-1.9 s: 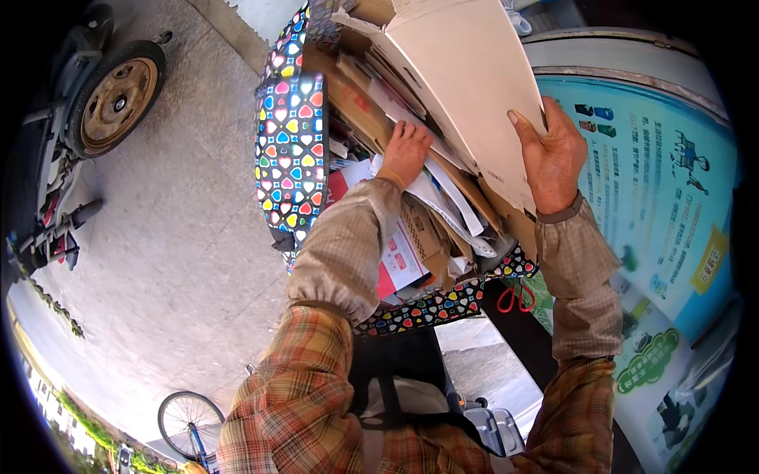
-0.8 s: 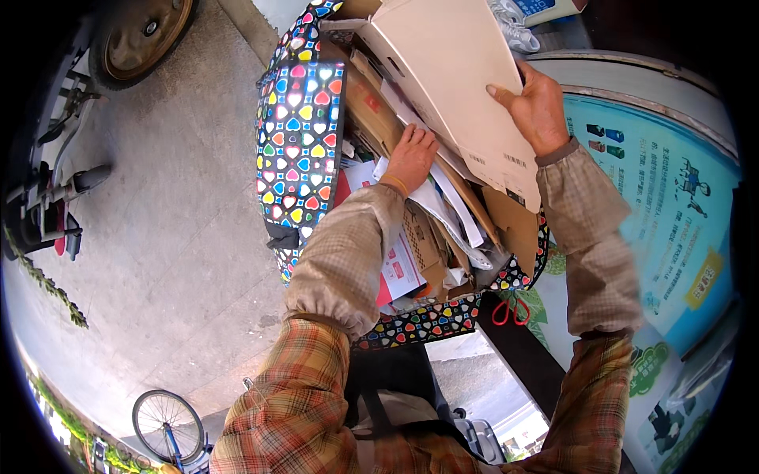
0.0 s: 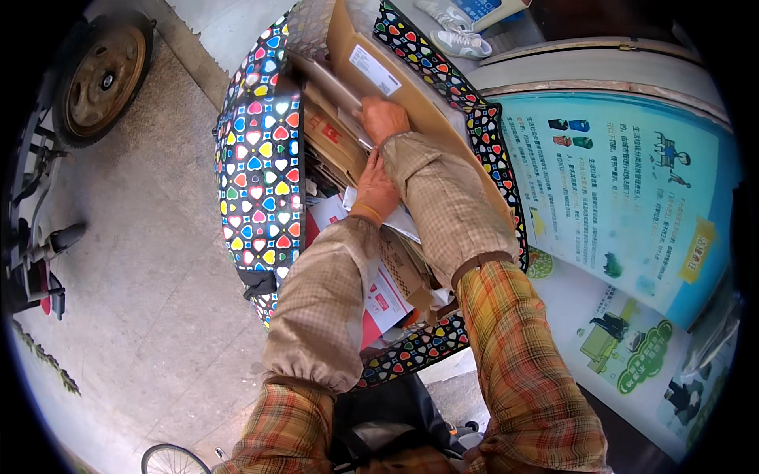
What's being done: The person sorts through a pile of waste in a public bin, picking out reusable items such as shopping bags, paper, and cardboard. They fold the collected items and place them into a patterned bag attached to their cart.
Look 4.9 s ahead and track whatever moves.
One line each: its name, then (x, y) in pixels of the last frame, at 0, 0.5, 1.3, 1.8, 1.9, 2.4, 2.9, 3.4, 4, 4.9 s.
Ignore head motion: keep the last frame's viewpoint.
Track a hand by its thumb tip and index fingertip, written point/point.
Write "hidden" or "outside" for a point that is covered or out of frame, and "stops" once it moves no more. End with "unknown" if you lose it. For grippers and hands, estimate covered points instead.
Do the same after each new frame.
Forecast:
flattened beige cardboard box: (342, 95) (375, 144) hidden hidden hidden hidden hidden hidden hidden hidden
left hand: (398, 183)/(405, 161) (292, 420)/(292, 415) (413, 455)/(413, 450) (427, 448)/(426, 443) (427, 456)/(424, 452) (443, 466)/(439, 463) outside outside outside outside
right hand: (360, 114)/(367, 106) (415, 384)/(412, 379) (383, 458)/(379, 451) outside outside outside outside outside outside outside

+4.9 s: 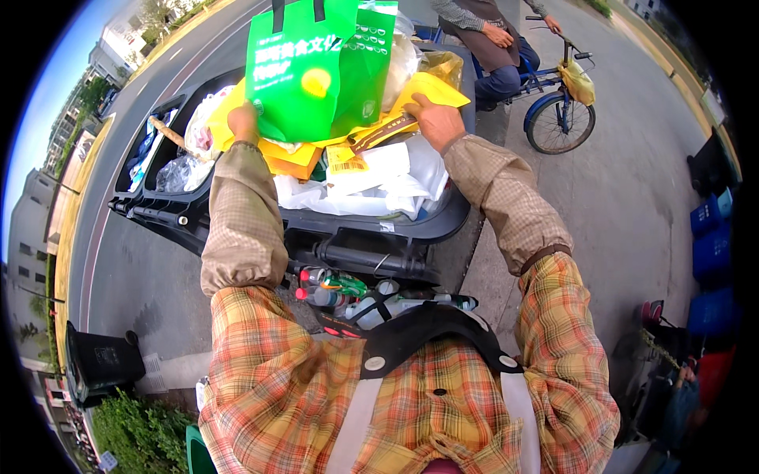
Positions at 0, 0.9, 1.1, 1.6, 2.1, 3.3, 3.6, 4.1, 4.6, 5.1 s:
green tote bag with black handles: (315, 73) (295, 83) (298, 79) (288, 112) stops
large yellow bag with yellow handles: (397, 118) (390, 133) (379, 137) (418, 87) (380, 155) (469, 188) (464, 167) (414, 170) (417, 187) (374, 218)
small dark utility blade: hidden (425, 152) (457, 140) (540, 34) (503, 156) hidden hidden (526, 162) (511, 167) (462, 240)
left hand: (246, 97)/(247, 113) (236, 119)/(241, 130) (238, 117)/(246, 127) (267, 129)/(266, 121) (327, 191)/(331, 179) (406, 139)/(399, 98) (377, 109)/(393, 100) (300, 197)/(293, 196) (405, 261)/(404, 243) (333, 209)/(340, 199)
right hand: (420, 116)/(409, 107) (437, 142)/(434, 135) (462, 123)/(450, 108) (515, 37)/(508, 33) (477, 158)/(483, 166) (480, 184)/(466, 181) (513, 161)/(498, 155) (505, 157)/(498, 151) (491, 166)/(484, 165) (436, 237)/(426, 223)

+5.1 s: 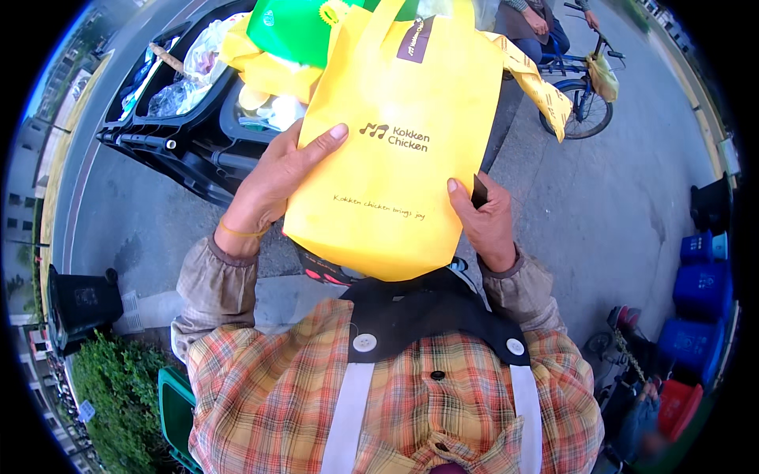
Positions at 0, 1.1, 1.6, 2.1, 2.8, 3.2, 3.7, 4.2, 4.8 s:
green tote bag with black handles: (292, 28) (292, 28) (292, 28) (292, 28) outside outside (188, 37) (202, 76) (201, 68)
large yellow bag with yellow handles: (391, 148) (429, 172) (433, 176) (429, 169) (451, 125) (406, 134) (370, 128) (391, 127) (385, 118)
small yellow bag with brown handles: (242, 50) (242, 50) (242, 50) (242, 50) (242, 50) (241, 37) (241, 24) (256, 24) (256, 24)
left hand: (346, 131)/(352, 125) (353, 117)/(348, 111) (457, 236)/(474, 174) (410, 195)/(423, 167) (342, 19)/(331, 11) outside (122, 17)/(123, 16) (166, 113)/(158, 103) (180, 115)/(167, 113)
right hand: (451, 184)/(442, 167) (464, 198)/(448, 220) (464, 203)/(458, 188) (455, 190)/(446, 184) (436, 161)/(451, 126) (398, 159)/(394, 135) (424, 150)/(414, 135) (436, 154)/(429, 142) (431, 146)/(423, 139)

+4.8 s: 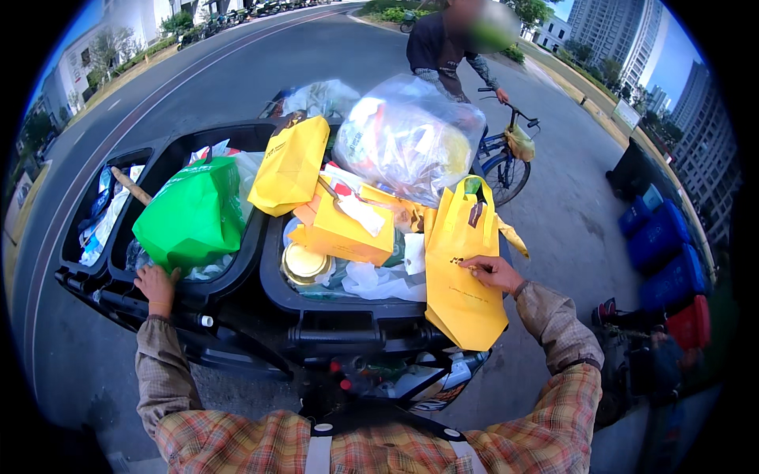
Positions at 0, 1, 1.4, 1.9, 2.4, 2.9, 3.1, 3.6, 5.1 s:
green tote bag with black handles: (192, 216) (197, 189) (181, 167) (166, 172) (186, 176) (190, 231) (184, 242) (182, 239) (180, 232)
large yellow bag with yellow handles: (465, 267) (331, 268) stops
left hand: (175, 274)/(158, 270) (150, 202)/(138, 205) (114, 125)/(108, 133) (94, 140)/(93, 118) (126, 216)/(129, 204) (143, 302)/(142, 286) (150, 301)/(134, 271) (143, 295)/(138, 282) (120, 228)/(113, 224)
right hand: (474, 273)/(465, 270) (220, 240)/(227, 227) (200, 128)/(206, 115) (157, 81)/(165, 72) (227, 162)/(224, 125) (239, 246)/(222, 213) (229, 274)/(210, 252) (196, 255)/(186, 209) (178, 290)/(163, 205)

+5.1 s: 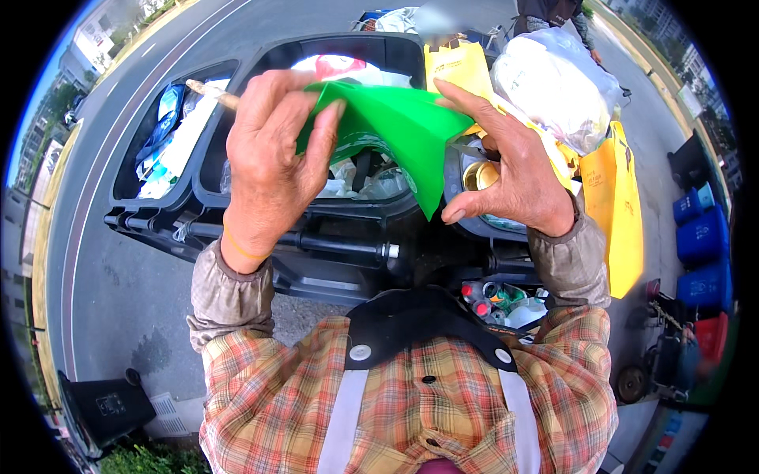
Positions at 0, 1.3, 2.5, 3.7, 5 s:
green tote bag with black handles: (385, 133) (482, 71) (618, 219) (600, 220) (618, 221)
small yellow bag with brown handles: (459, 71) hidden hidden (465, 92) (436, 38)
small dark utility blade: hidden (618, 119) (611, 294) hidden hidden
left hand: (329, 110)/(322, 100) (357, 98)/(354, 90) (624, 247)/(635, 233) (463, 88)/(446, 89) (395, 82)/(393, 96)
right hand: (442, 210)/(446, 92) (584, 99)/(582, 82) (606, 278)/(598, 285) (593, 187)/(594, 180) (483, 82)/(486, 94)

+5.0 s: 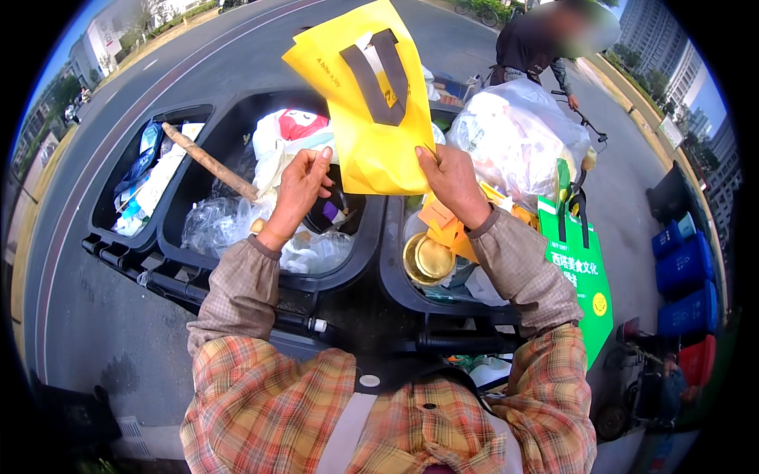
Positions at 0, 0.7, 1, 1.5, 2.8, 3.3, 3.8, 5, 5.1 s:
small yellow bag with brown handles: (370, 104) (364, 138) (365, 165) (367, 204) (335, 204) (319, 194) (339, 208) (577, 296) (574, 290)
small dark utility blade: hidden hidden hidden (394, 218) (365, 234) (399, 203) hidden hidden hidden
left hand: (328, 153)/(329, 165) (326, 182)/(325, 188) (353, 203)/(351, 207) (326, 238)/(325, 213) (308, 209)/(321, 203) (293, 222)/(304, 197) (332, 189)/(331, 174) (575, 266)/(571, 244) (575, 270)/(568, 247)
right hand: (417, 149)/(423, 160) (430, 146)/(437, 151) (374, 239)/(393, 198) (370, 223)/(389, 223) (347, 244)/(361, 241) (368, 211)/(362, 196) (373, 208)/(371, 211) (633, 275)/(631, 266) (604, 264)/(602, 254)

